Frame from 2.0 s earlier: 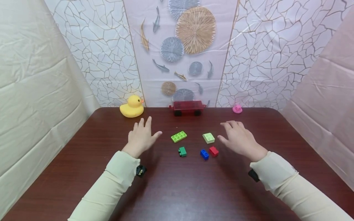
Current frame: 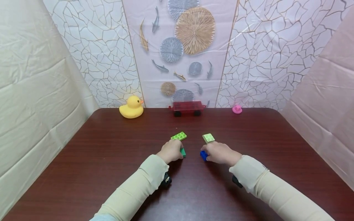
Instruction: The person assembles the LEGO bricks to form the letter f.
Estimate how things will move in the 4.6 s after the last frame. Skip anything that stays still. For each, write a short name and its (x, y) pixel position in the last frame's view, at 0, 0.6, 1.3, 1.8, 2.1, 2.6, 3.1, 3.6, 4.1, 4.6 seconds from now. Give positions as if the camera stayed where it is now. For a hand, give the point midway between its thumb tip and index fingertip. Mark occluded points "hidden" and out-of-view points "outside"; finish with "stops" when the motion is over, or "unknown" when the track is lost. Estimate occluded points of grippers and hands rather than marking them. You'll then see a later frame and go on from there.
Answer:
small dark green brick: (183, 153) (187, 158) (189, 159) (189, 161) (189, 163) hidden hidden hidden hidden hidden
small blue brick: (204, 155) (205, 159) (199, 157) (192, 155) (190, 156) stops
left hand: (186, 154) (189, 160) (194, 160) stops
right hand: (207, 155) (208, 159) (201, 156) (194, 155) (192, 156) (194, 157) stops

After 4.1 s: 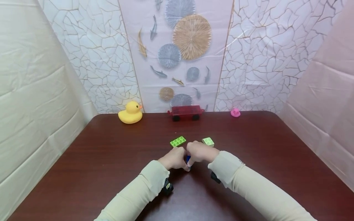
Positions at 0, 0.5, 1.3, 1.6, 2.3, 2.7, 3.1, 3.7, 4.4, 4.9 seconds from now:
small blue brick: (188, 159) (188, 159) (179, 162) (179, 163) (179, 162) (179, 163) (182, 162) (185, 162) (185, 165) (186, 166)
flat lime green plate: (178, 142) (178, 142) (178, 142) (175, 142) (177, 145) (186, 149) (192, 151) (194, 153) (190, 158) (188, 159)
left hand: (193, 166) (192, 166) (182, 167) (182, 169) (181, 168) (182, 168) (186, 166) (188, 166) stops
right hand: (193, 163) (193, 163) (187, 145) (184, 142) (184, 143) (193, 150) (197, 151) (199, 154) (195, 159) (193, 160)

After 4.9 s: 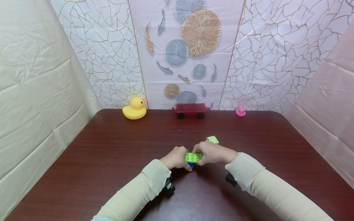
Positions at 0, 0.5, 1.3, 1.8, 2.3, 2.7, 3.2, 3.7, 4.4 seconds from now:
small red brick: (218, 156) (218, 156) (218, 156) (218, 156) (218, 156) (217, 153) (208, 148) (200, 148) (193, 153)
right hand: (198, 159) (197, 159) (197, 159) (207, 148) (220, 152) (220, 155) (211, 149) (202, 149) (196, 154)

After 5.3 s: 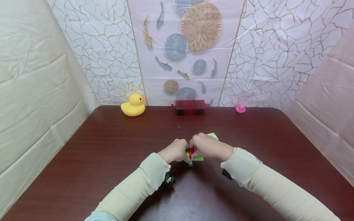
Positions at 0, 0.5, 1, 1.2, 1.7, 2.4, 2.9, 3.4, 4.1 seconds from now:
right hand: (194, 155) (193, 156) (193, 156) (193, 156) (194, 156) (194, 155) (204, 145) (218, 135) (219, 139)

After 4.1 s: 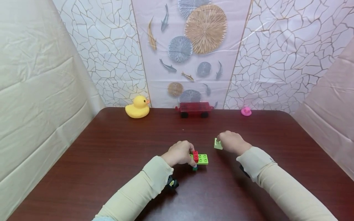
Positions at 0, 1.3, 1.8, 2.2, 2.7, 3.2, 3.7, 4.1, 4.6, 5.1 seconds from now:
pale green curved brick: (218, 144) (224, 156) (221, 154) (217, 149) (214, 148) (212, 147) (207, 148) (204, 150) stops
right hand: (224, 142) (220, 152) (223, 155) (219, 150) (216, 149) (214, 148) (209, 150) (206, 153) (204, 155) (204, 157)

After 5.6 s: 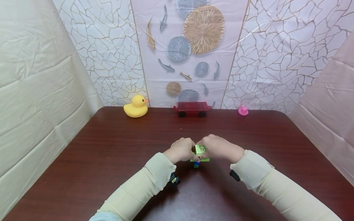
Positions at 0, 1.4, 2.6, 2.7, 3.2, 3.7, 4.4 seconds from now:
small dark green brick: (196, 166) (195, 166) (197, 164) (197, 164) (197, 160) (195, 158) (194, 157)
small blue brick: (196, 163) (196, 163) (197, 161) (197, 160) (197, 154) (195, 152) (193, 151)
flat lime green plate: (202, 160) (198, 160) (199, 156) (199, 155) (199, 149) (196, 147) (194, 147)
small red brick: hidden (197, 158) (197, 153) (197, 152) (197, 145) (195, 143) (193, 143)
pale green curved brick: (200, 150) (202, 151) (201, 145) (201, 144) (201, 139) (200, 138) (197, 139)
left hand: (201, 158) (195, 158) (195, 155) (195, 155) (195, 150) (194, 150) (192, 150)
right hand: (203, 155) (208, 158) (208, 153) (208, 153) (208, 149) (207, 148) (204, 147)

